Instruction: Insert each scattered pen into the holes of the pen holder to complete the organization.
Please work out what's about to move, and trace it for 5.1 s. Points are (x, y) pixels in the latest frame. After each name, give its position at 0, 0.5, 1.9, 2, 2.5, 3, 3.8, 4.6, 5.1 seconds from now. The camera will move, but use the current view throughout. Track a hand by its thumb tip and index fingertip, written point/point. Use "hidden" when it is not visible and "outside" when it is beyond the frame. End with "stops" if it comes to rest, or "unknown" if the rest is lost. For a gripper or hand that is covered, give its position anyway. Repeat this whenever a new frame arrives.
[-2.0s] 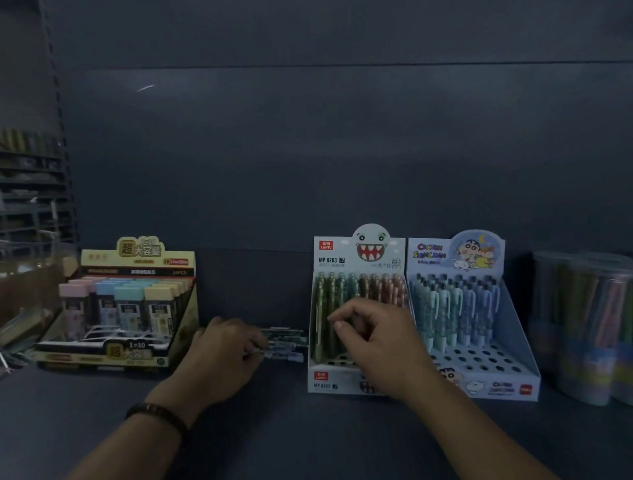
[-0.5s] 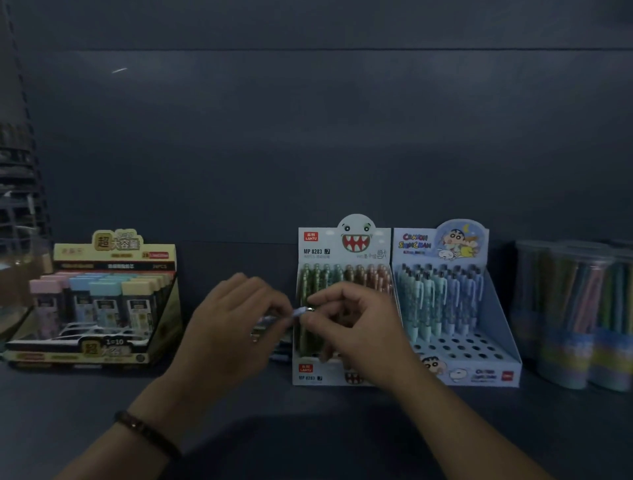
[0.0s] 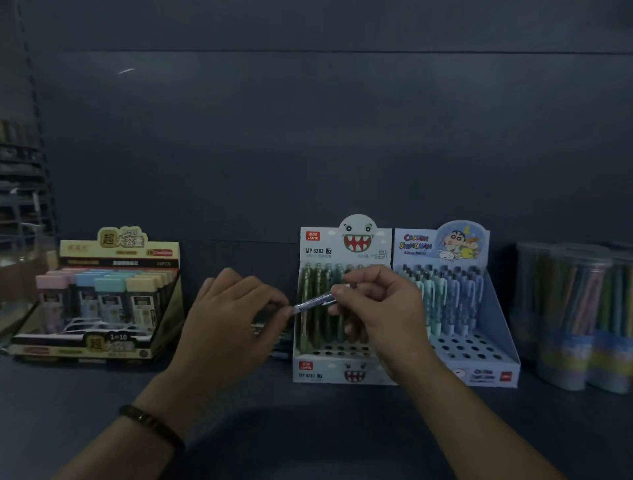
light blue mechanical pen: (315, 303) (420, 272) (498, 306) (498, 306) (489, 305) (478, 305) stops
light blue mechanical pen: hidden hidden hidden hidden hidden hidden (246, 338) (264, 320) (321, 318)
left hand: (287, 307)/(282, 305) (395, 304)/(385, 306) (490, 387)/(487, 355) (487, 380)/(486, 358) (324, 286)/(328, 279) (249, 329)/(251, 325) (251, 346)/(257, 341) (262, 321)/(262, 323) (310, 333)/(305, 334)
right hand: (337, 291)/(346, 284) (438, 250)/(436, 243) (493, 287)/(487, 271) (492, 291)/(485, 269) (437, 280)/(438, 284) (336, 313)/(338, 324) (321, 332)/(339, 354) (326, 322)/(333, 338) (331, 300)/(330, 300)

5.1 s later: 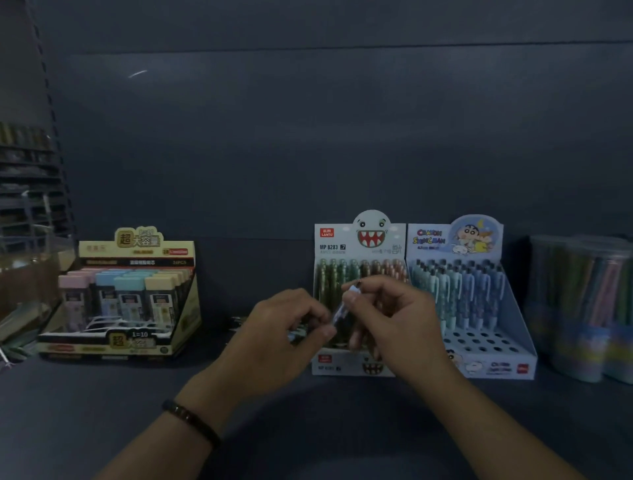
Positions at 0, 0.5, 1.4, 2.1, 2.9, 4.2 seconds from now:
light blue mechanical pen: (339, 313) (436, 275) (489, 297) (476, 298) (474, 304) (474, 304)
translucent teal pen: hidden hidden hidden hidden (271, 346) (342, 295)
left hand: (328, 328)/(324, 329) (441, 313)/(418, 313) (455, 378)/(464, 356) (464, 343)/(471, 323) (259, 342)/(273, 341) (313, 323)/(316, 312)
right hand: (349, 296)/(347, 296) (453, 241)/(446, 247) (485, 274)/(487, 255) (483, 284)/(479, 264) (358, 293)/(352, 298) (362, 283)/(362, 283)

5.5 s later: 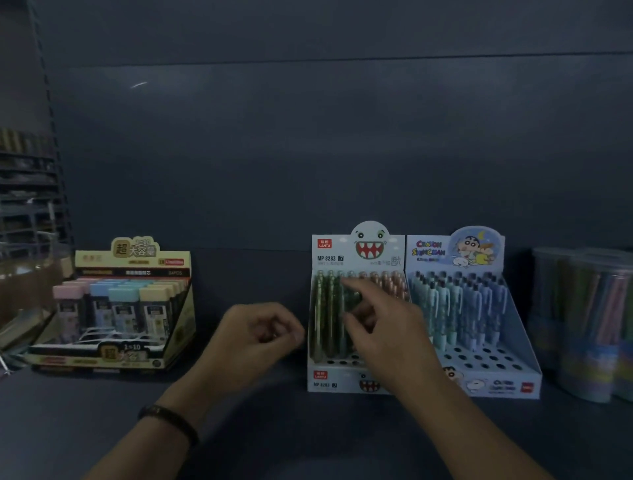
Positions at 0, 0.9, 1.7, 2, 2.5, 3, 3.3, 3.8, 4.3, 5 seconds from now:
light blue mechanical pen: hidden (270, 349) (302, 305) (329, 311) (359, 295) (497, 281) (530, 290) (512, 314) (496, 318) (490, 320)
left hand: (301, 338)/(301, 338) (275, 344)/(286, 339) (301, 308)/(303, 299) (327, 324)/(326, 307) (342, 321)/(340, 304) (497, 320)/(479, 298) (494, 372)/(486, 352) (445, 396)/(482, 376) (456, 389)/(491, 373) (282, 300)/(291, 288)
right hand: (344, 309)/(340, 271) (357, 313)/(351, 299) (335, 317)/(335, 301) (338, 309)/(340, 308) (381, 281)/(385, 275) (509, 261)/(518, 229) (545, 266)/(555, 237) (515, 290)/(512, 262) (504, 303)/(492, 274) (362, 293)/(360, 296)

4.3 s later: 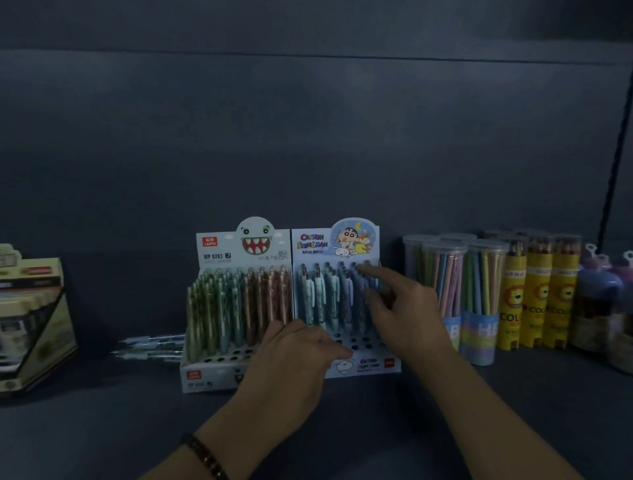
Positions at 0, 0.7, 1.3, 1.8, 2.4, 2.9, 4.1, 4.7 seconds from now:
mint green mechanical pen: hidden hidden (146, 364) (141, 344) (166, 333) (237, 299) (337, 300) (327, 305)
left hand: (328, 372)/(354, 354) (150, 303)/(156, 289) (153, 359)/(160, 354) (145, 344)/(144, 343) (179, 334)/(174, 318) (239, 331)/(234, 299) (310, 366)/(328, 339) (229, 286)/(232, 274)
right hand: (370, 288)/(359, 262) (222, 289)/(218, 293) (211, 324)/(201, 333) (204, 329)/(197, 335) (198, 304)/(201, 298) (266, 270)/(265, 249) (341, 277)/(340, 258) (337, 286)/(328, 266)

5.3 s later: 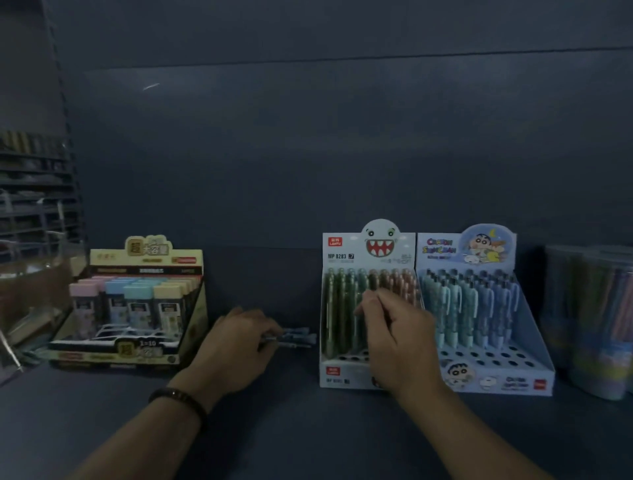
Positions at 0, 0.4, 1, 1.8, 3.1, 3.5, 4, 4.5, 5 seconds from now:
translucent olive green pen: (282, 344) (272, 351) (319, 327) (337, 314) (343, 321) stops
light blue mechanical pen: hidden hidden hidden hidden hidden (281, 337) (281, 336) (329, 311) (391, 282)
left hand: (276, 337)/(284, 330) (271, 347)/(274, 348) (317, 331)/(315, 325) (318, 335)/(321, 332) (283, 329)/(287, 324) (273, 337)/(283, 319) (275, 332)/(278, 332) (319, 325)/(322, 314) (385, 312)/(377, 297)
right hand: (370, 293)/(363, 323) (345, 313)/(347, 332) (331, 308)/(338, 309) (353, 291)/(358, 270) (353, 307)/(350, 276) (359, 310)/(357, 295) (357, 311)/(354, 303) (342, 308)/(348, 302) (395, 274)/(397, 264)

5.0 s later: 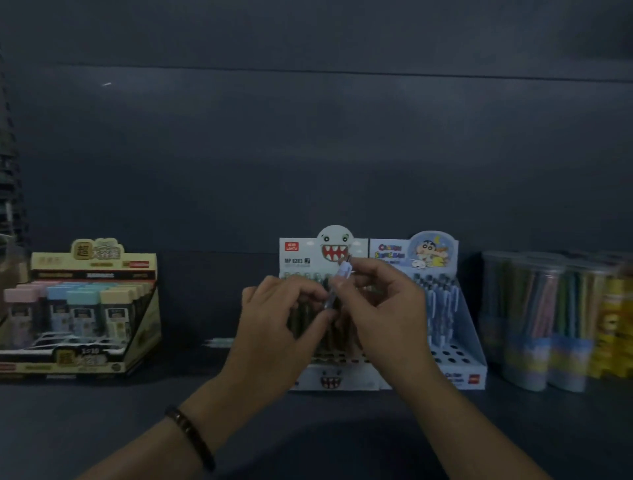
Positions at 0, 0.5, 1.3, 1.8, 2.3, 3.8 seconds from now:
light blue mechanical pen: (337, 285) (473, 293) (459, 315) stops
pale blue mechanical pen: (229, 343) (229, 343) (229, 343) (229, 343) (229, 343) (216, 349)
left hand: (330, 314)/(323, 300) (466, 360)/(461, 349) (438, 375)/(447, 361) (402, 296)/(410, 286) (241, 295)/(252, 287) (221, 340)/(231, 335)
right hand: (340, 277)/(342, 268) (488, 264)/(495, 239) (466, 295)/(456, 276) (468, 309)/(465, 275) (326, 280)/(325, 285) (307, 318)/(302, 324)

